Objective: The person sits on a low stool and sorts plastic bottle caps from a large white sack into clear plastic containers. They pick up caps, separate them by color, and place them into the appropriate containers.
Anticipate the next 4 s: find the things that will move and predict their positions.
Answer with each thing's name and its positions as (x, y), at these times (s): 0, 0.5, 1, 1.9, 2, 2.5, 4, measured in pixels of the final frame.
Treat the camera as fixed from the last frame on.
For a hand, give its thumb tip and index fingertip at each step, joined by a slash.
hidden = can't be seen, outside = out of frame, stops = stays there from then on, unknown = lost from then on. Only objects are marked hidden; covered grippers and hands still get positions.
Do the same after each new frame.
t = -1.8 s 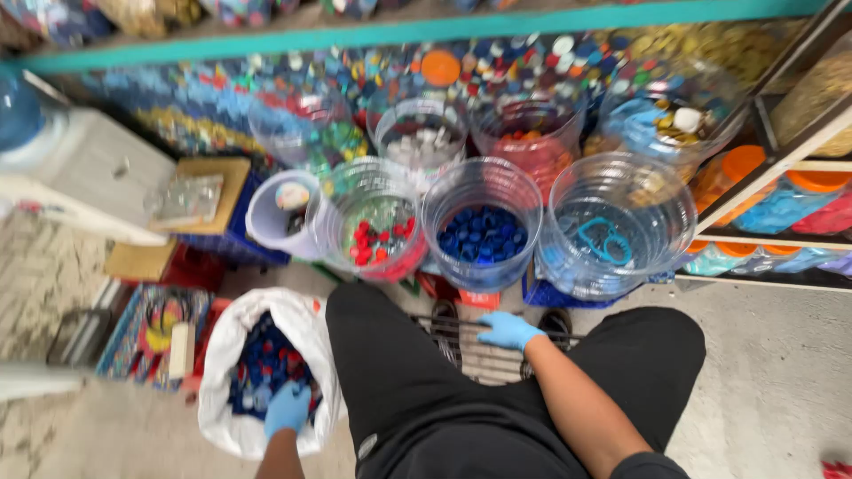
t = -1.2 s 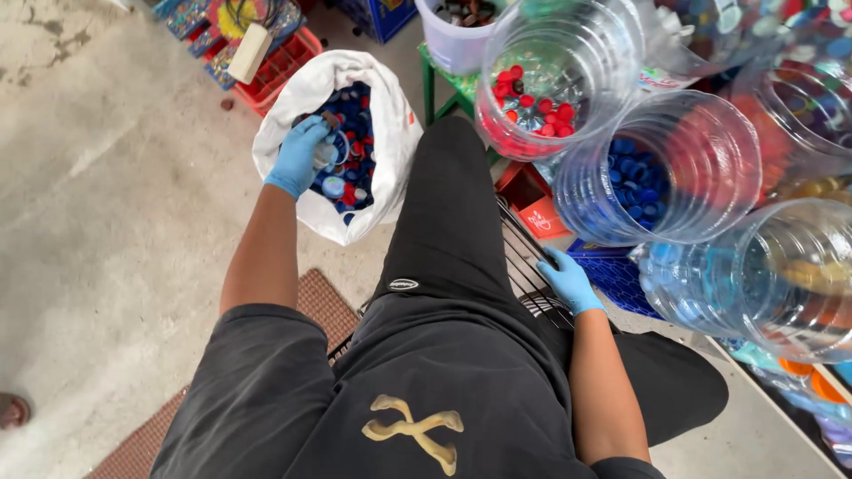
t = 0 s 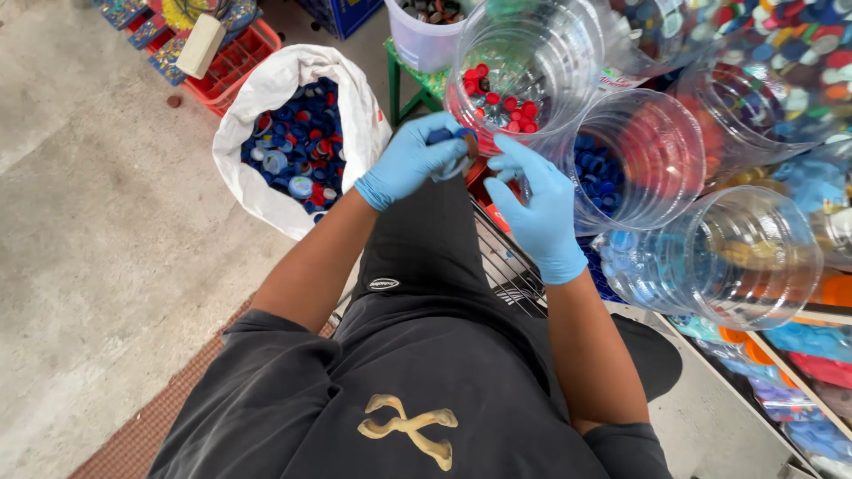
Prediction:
brown bottle cap: (471, 146) (479, 102) hidden hidden hidden hidden hidden
dark blue bottle cap: (461, 134) (425, 142) (364, 123) (804, 80) (772, 111) hidden hidden
translucent cap with ring: (450, 168) (410, 169) (360, 156) (383, 157) (394, 156) (482, 197) (509, 219)
left hand: (464, 145)/(463, 137) (429, 147)/(423, 151) (366, 122)/(356, 136) (386, 121)/(382, 141) (398, 123)/(392, 143) (499, 158)/(501, 171) (531, 185)/(531, 198)
right hand: (486, 179)/(496, 144) (501, 97)/(483, 78) outside (756, 94)/(790, 53) (732, 134)/(752, 124) (522, 206)/(529, 173) (498, 228)/(513, 222)

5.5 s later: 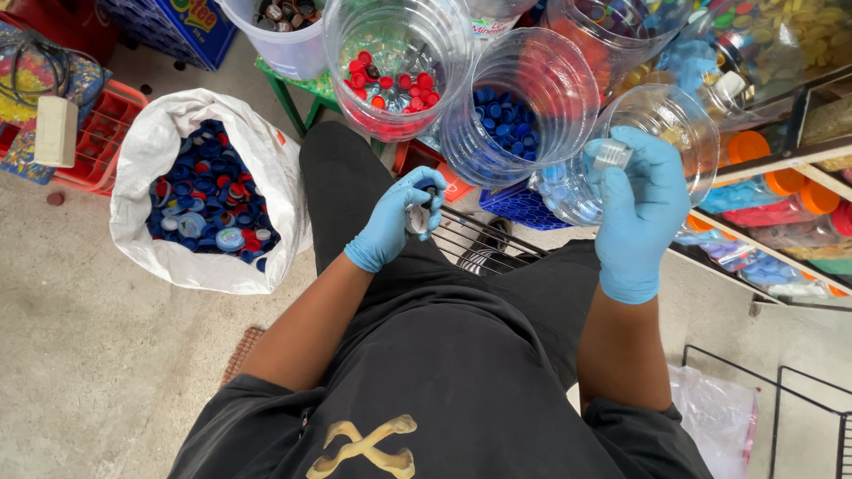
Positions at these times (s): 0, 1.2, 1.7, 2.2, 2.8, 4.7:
black bottle cap: (429, 196) (438, 176) hidden hidden hidden hidden
navy bottle cap: hidden hidden hidden (400, 178) (442, 175) hidden
left hand: (428, 200)/(445, 191) (433, 158)/(457, 175) (433, 166)/(447, 178) (400, 165)/(418, 172) (415, 172)/(459, 189) (252, 211)/(250, 200)
right hand: (612, 165)/(622, 134) (457, 165)/(456, 129) (487, 141)/(501, 99) outside (436, 196)/(431, 162) (765, 83)/(774, 74)

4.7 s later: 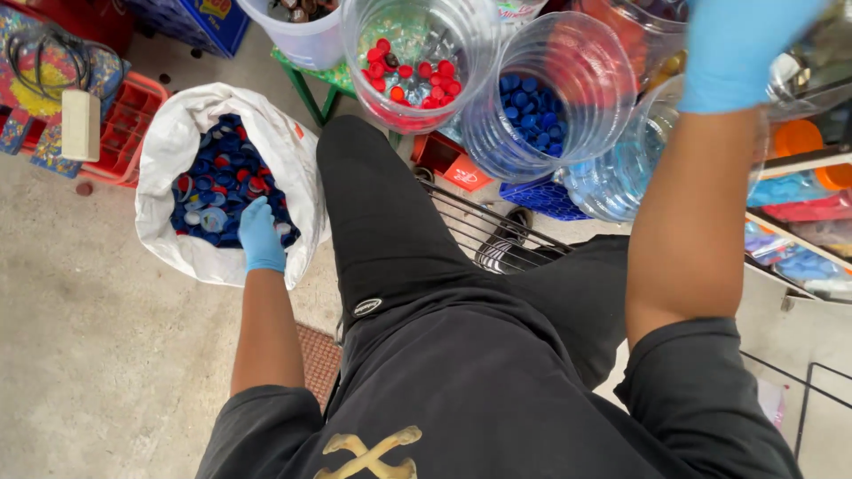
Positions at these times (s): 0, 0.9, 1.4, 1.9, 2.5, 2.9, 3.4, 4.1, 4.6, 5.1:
left hand: (268, 206)/(265, 194) (291, 225)/(274, 198) (278, 202)/(276, 202) (263, 187)/(260, 175) (266, 178)/(226, 164) (268, 148)/(239, 119) (254, 146)/(243, 128) (269, 188)/(251, 170) (278, 189)/(267, 171) (208, 196)/(175, 201)
right hand: (827, 77)/(839, 67) (460, 186)/(448, 166) (485, 211)/(476, 199) (502, 210)/(499, 202) (490, 224)/(495, 205) (492, 226)/(497, 207) (486, 230)/(490, 211) (482, 227)/(486, 208) stops

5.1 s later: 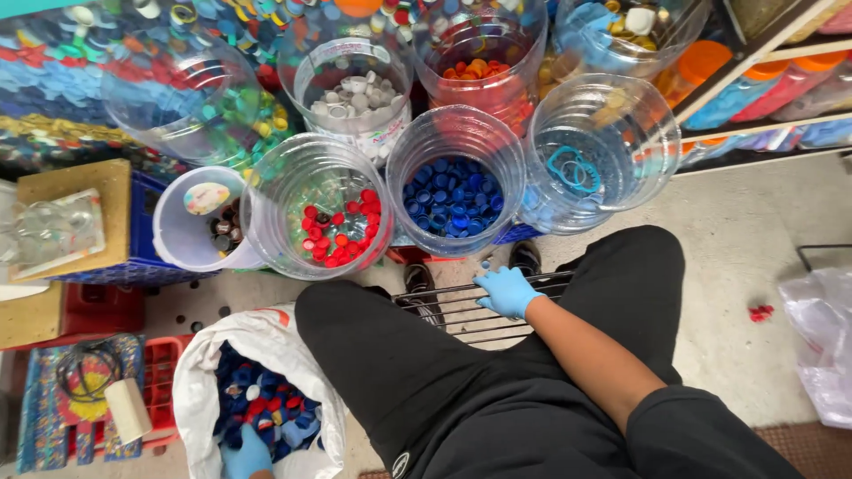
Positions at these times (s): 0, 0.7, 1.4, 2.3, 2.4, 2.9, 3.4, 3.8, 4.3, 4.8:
left hand: (247, 420)/(226, 439) (289, 365)/(279, 348) (313, 361)/(298, 354) (248, 343)/(226, 341) (251, 341)/(226, 340) (314, 413)/(293, 403) (300, 374)/(281, 372) (298, 355)/(266, 351) (297, 375)/(284, 365) (253, 380)/(240, 390)
right hand: (478, 302)/(474, 282) (486, 301)/(480, 282) (488, 295)/(479, 277) (489, 294)/(481, 274) (489, 294)/(481, 274) (490, 293)/(480, 276) (496, 289)/(486, 273) stops

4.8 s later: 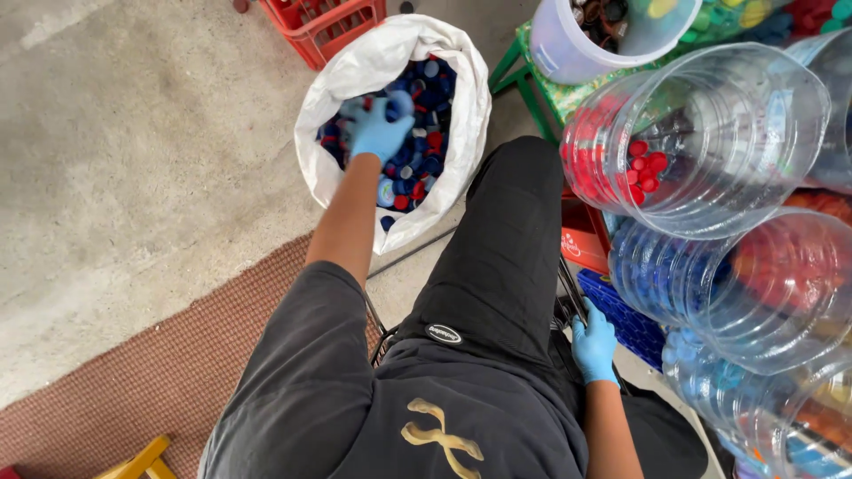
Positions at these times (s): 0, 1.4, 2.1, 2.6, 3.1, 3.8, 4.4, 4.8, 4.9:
left hand: (414, 118)/(390, 102) (424, 183)/(414, 149) (427, 151)/(419, 137) (446, 102)/(436, 60) (405, 195)/(407, 166) (414, 140)/(399, 123) (433, 142)/(426, 110) (364, 132)/(349, 101) (363, 127)/(339, 101)

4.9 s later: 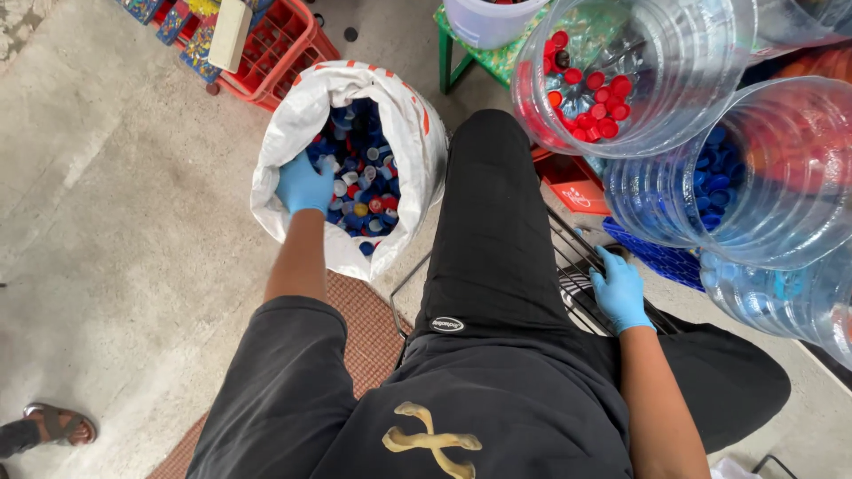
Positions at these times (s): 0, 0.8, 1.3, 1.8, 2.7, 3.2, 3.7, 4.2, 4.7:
left hand: (330, 157)/(302, 143) (405, 232)/(394, 230) (372, 110)/(357, 92) (388, 178)/(376, 157) (400, 146)/(391, 136) (352, 167)/(350, 155) (352, 170)/(348, 156) (376, 171)/(345, 163) (389, 179)/(385, 149)

